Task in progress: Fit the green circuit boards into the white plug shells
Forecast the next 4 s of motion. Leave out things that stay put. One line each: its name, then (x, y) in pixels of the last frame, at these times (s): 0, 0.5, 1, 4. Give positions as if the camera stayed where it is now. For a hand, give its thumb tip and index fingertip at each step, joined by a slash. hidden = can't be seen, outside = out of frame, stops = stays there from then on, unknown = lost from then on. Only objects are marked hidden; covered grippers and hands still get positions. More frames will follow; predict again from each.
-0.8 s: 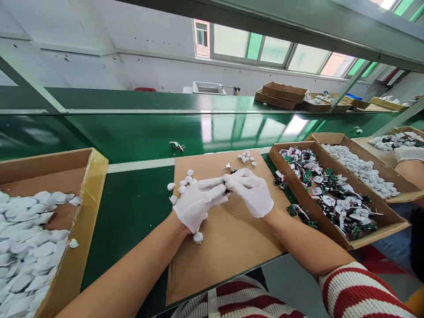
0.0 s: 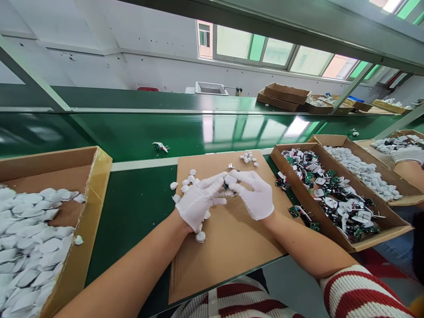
left hand: (224, 177)/(229, 175) (232, 181)/(237, 184) unknown
right hand: (230, 183)/(227, 175) (235, 193)/(227, 182) (228, 187)/(228, 173) (225, 188)/(226, 174)

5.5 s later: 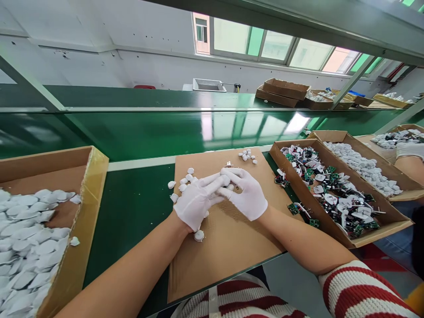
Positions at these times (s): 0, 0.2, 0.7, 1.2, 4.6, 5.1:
green circuit board with wired plug: hidden hidden (230, 186) (232, 181) (194, 152) (194, 152)
white plug shell: (225, 179) (224, 180) (224, 179) (223, 177) (183, 153) (183, 153)
left hand: (226, 177)/(231, 175) (225, 177)/(230, 176) (220, 175)/(226, 169) (219, 175)/(230, 175) (197, 177)/(199, 172) (197, 177)/(200, 175)
right hand: (219, 189)/(217, 173) (219, 187)/(216, 177) (231, 177)/(222, 166) (227, 185)/(225, 163) (199, 161)/(200, 154) (246, 155)/(248, 152)

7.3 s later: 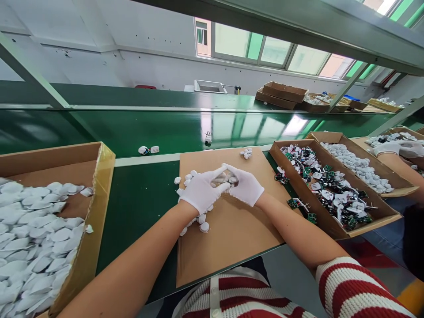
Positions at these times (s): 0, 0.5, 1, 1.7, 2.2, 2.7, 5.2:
green circuit board with wired plug: (233, 180) (221, 177) (221, 172) (216, 169) (214, 166) (211, 163) (231, 178)
handful of small white plastic caps: hidden (227, 189) (230, 185) (234, 178) (234, 176) (235, 177) hidden
right hand: (225, 188)/(220, 165) (224, 177)/(216, 171) (217, 181)/(220, 187) (232, 166)/(226, 169) (232, 167)/(227, 164) (234, 170)/(228, 169) (233, 180)/(223, 180)

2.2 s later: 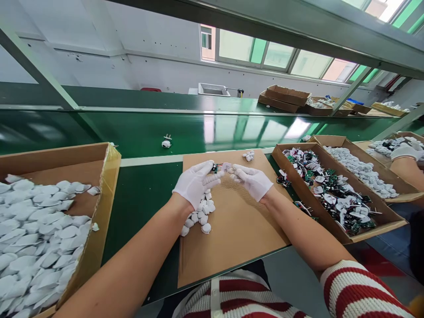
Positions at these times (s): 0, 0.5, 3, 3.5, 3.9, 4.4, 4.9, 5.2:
green circuit board with wired plug: (217, 168) (214, 164) (234, 180) (234, 184) (232, 183) (231, 182) (227, 179) (233, 187)
left hand: (212, 163)/(214, 162) (209, 162)/(208, 157) (234, 177)/(234, 174) unknown
right hand: (235, 169)/(229, 166) (237, 172)/(230, 171) (236, 182)/(225, 182) (238, 189)/(235, 177) (230, 188)/(233, 190) (238, 179)/(232, 177) (230, 185)/(227, 172) (232, 193)/(225, 182)

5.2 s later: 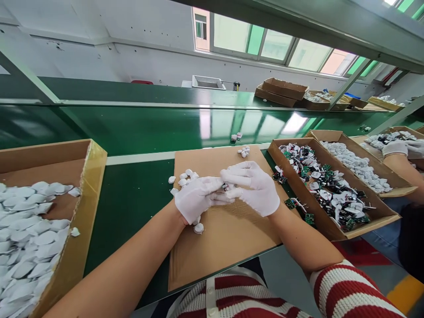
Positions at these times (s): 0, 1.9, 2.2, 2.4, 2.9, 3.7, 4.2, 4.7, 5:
green circuit board with wired plug: (225, 186) hidden hidden hidden (233, 178) (227, 177) (224, 176) (227, 172) (230, 173)
white plug shell: hidden (231, 181) (229, 180) (228, 180) (226, 180) (220, 175) (219, 174) (220, 175) (221, 178)
left hand: (226, 178)/(226, 188) (229, 179)/(235, 181) (236, 182)/(234, 182) (242, 183)/(236, 185) (224, 168)/(226, 176) (220, 169)/(222, 167) (219, 169)/(220, 171) (221, 169)/(220, 177) (226, 171)/(222, 181)
right hand: (224, 192)/(217, 180) (216, 194)/(219, 169) (216, 188)/(215, 181) (216, 191)/(213, 179) (214, 186)/(223, 161) (210, 188)/(221, 163) (208, 190)/(222, 164) (211, 187)/(221, 162) (216, 186)/(217, 175)

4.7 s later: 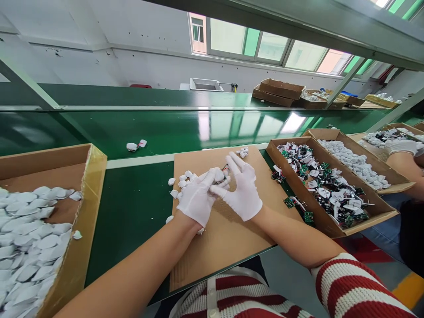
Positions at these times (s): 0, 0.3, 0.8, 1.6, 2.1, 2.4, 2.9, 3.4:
white plug shell: (219, 176) (219, 179) (232, 176) (228, 179) (228, 178) (225, 175) (224, 178) (227, 180)
left hand: (219, 170)/(218, 177) (224, 172)/(220, 181) (222, 168)/(232, 168) (225, 173)/(229, 171) (230, 175)/(232, 175) (225, 172)/(228, 175) unknown
right hand: (210, 188)/(219, 163) (214, 187)/(215, 176) (224, 189)/(223, 169) (221, 185)/(220, 164) (228, 181)/(219, 168) (220, 191)/(221, 161) (220, 184)/(216, 176) (221, 185)/(219, 175)

